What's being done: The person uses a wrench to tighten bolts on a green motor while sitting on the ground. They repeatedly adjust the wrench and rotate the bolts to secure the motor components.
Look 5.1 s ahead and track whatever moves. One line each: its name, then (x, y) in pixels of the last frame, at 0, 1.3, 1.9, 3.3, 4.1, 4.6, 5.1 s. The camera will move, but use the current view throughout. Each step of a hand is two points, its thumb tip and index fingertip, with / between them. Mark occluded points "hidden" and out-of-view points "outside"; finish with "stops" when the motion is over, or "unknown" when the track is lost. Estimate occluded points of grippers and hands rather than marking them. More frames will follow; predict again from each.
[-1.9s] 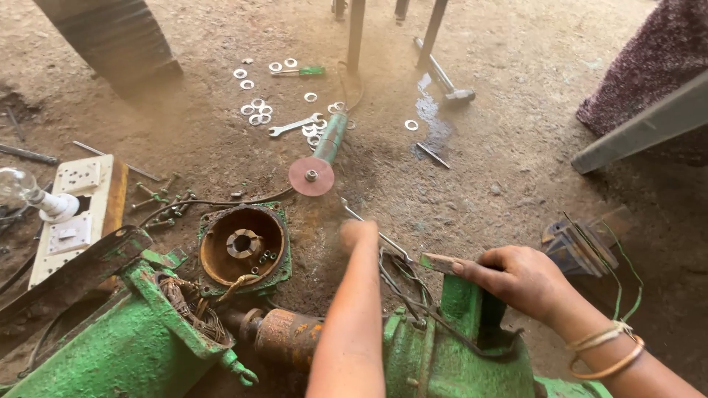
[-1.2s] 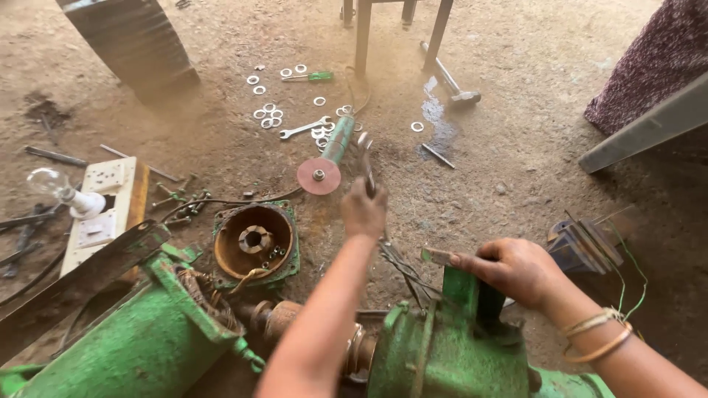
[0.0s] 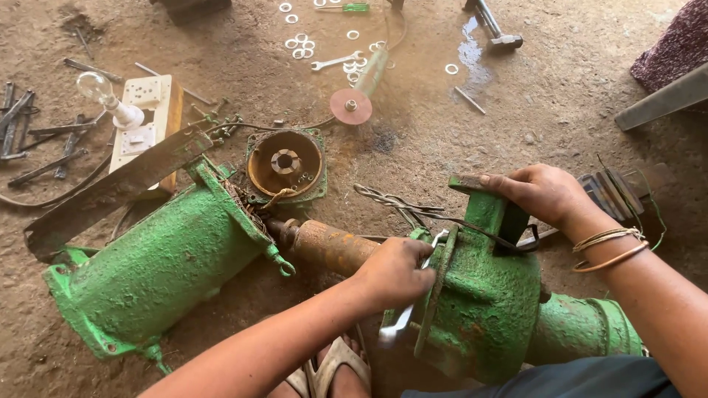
long silver ring spanner: (415, 285) (429, 152) (443, 145) (419, 208) (414, 218) (416, 213) (419, 226)
left hand: (429, 270)/(431, 253) (445, 101)/(432, 142) (470, 90)/(463, 136) (435, 185)/(432, 216) (436, 195)/(436, 220) (437, 193)/(440, 214) (439, 210)/(434, 234)
right hand: (488, 182)/(504, 191) (468, 163)/(485, 174) (475, 158)/(492, 169) (502, 166)/(521, 180) (500, 168)/(518, 182) stops

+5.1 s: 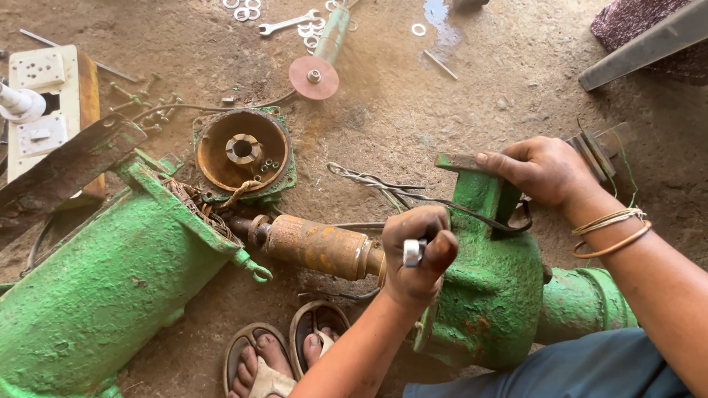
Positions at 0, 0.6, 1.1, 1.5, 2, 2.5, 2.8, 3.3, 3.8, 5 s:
long silver ring spanner: (418, 245) (437, 230) (433, 152) (436, 146) (471, 136) (418, 197) (405, 215) (411, 232) (435, 142) (423, 182)
left hand: (445, 232)/(432, 249) (469, 209)/(460, 232) (459, 88)/(435, 110) (465, 76)/(444, 100) (492, 94)/(475, 117) (445, 177)/(438, 199) (420, 194)/(422, 217) (440, 214)/(425, 235) (455, 97)/(445, 117) (437, 152)/(437, 157)

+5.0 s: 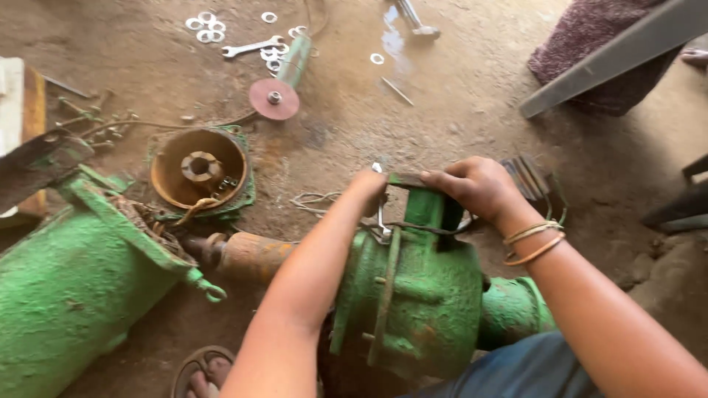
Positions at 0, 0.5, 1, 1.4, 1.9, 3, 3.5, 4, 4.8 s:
long silver ring spanner: (381, 202) (361, 186) (335, 164) outside hidden (317, 340) stops
short silver open-ended wrench: hidden hidden hidden hidden hidden (292, 258) (362, 240) (369, 268) (379, 229)
right hand: (426, 179)/(443, 189) (414, 187)/(429, 187) (424, 193)/(440, 197) (417, 181)/(438, 177) (416, 182)/(440, 183) (414, 180)/(434, 187) (426, 181)/(442, 188) stops

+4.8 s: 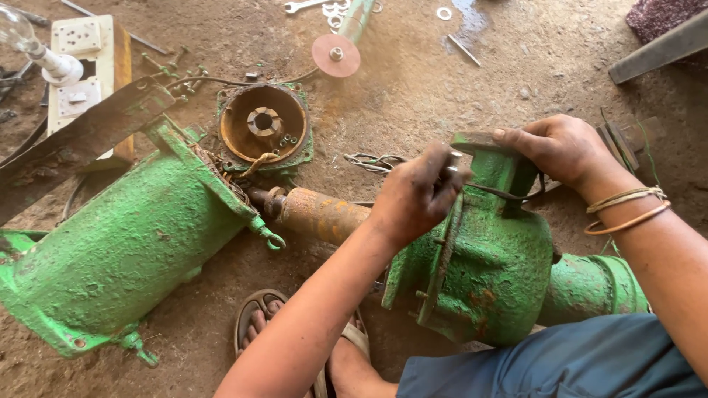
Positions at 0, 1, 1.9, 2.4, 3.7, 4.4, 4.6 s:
short silver open-ended wrench: (451, 175) (445, 174) (436, 163) (430, 155) (432, 180) (448, 206) (446, 193)
left hand: (461, 175)/(450, 159) (452, 159)/(448, 168) (436, 148)/(437, 147) (433, 134)/(429, 141) (421, 190)/(407, 195) (439, 239)/(438, 232) (446, 189)/(444, 184)

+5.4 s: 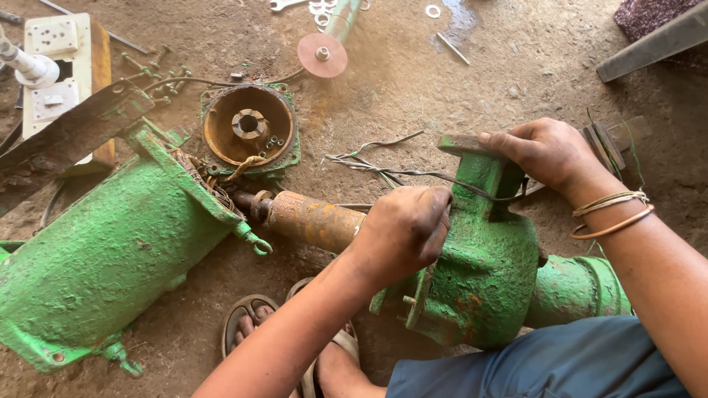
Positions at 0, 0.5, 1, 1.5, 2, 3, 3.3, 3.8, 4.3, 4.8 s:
short silver open-ended wrench: (430, 189) (432, 182) (430, 167) (411, 158) (421, 192) (436, 194) (436, 195) (442, 179) (447, 165) (423, 163)
left hand: (443, 215)/(440, 205) (434, 173)/(436, 154) (432, 140)/(436, 120) (415, 152)/(412, 135) (429, 228)/(440, 212) (435, 233)/(436, 222) (435, 232)/(439, 220) (461, 184)/(462, 169) (470, 168)/(467, 132) (432, 138)/(431, 148)

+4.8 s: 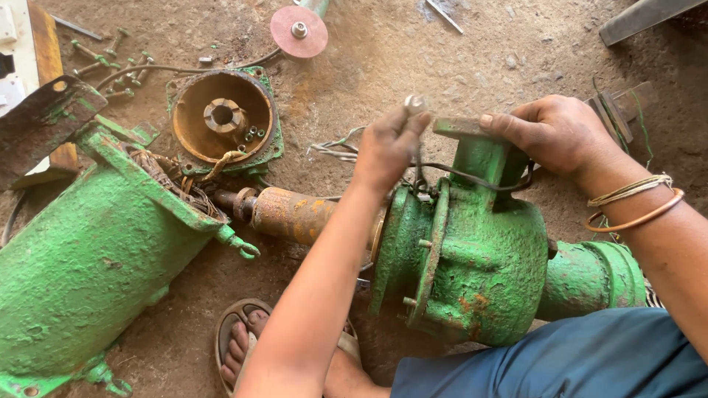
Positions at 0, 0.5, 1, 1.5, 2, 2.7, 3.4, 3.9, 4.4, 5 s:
long silver ring spanner: (364, 284) (364, 284) (352, 257) (336, 222) (314, 171) hidden hidden (396, 222) (397, 217) (399, 249)
short silver open-ended wrench: (418, 149) (355, 154) (280, 279) (272, 271) (272, 271) hidden hidden hidden hidden hidden
left hand: (425, 118)/(425, 129) (352, 124)/(351, 133) (339, 282)/(340, 276) (324, 287)/(331, 267) (317, 120)/(336, 119) (410, 199)/(411, 187) (405, 200)/(401, 183) (417, 195)/(410, 208) (418, 184)/(406, 199) (415, 216)/(404, 227)
right hand: (487, 122)/(505, 134) (492, 120)/(513, 131) (488, 110)/(516, 122) (484, 108)/(508, 117) (474, 106)/(501, 118) (474, 113)/(496, 123) (469, 110)/(490, 125) (472, 115)/(493, 126) (476, 114)/(498, 127) (478, 115)/(500, 128)

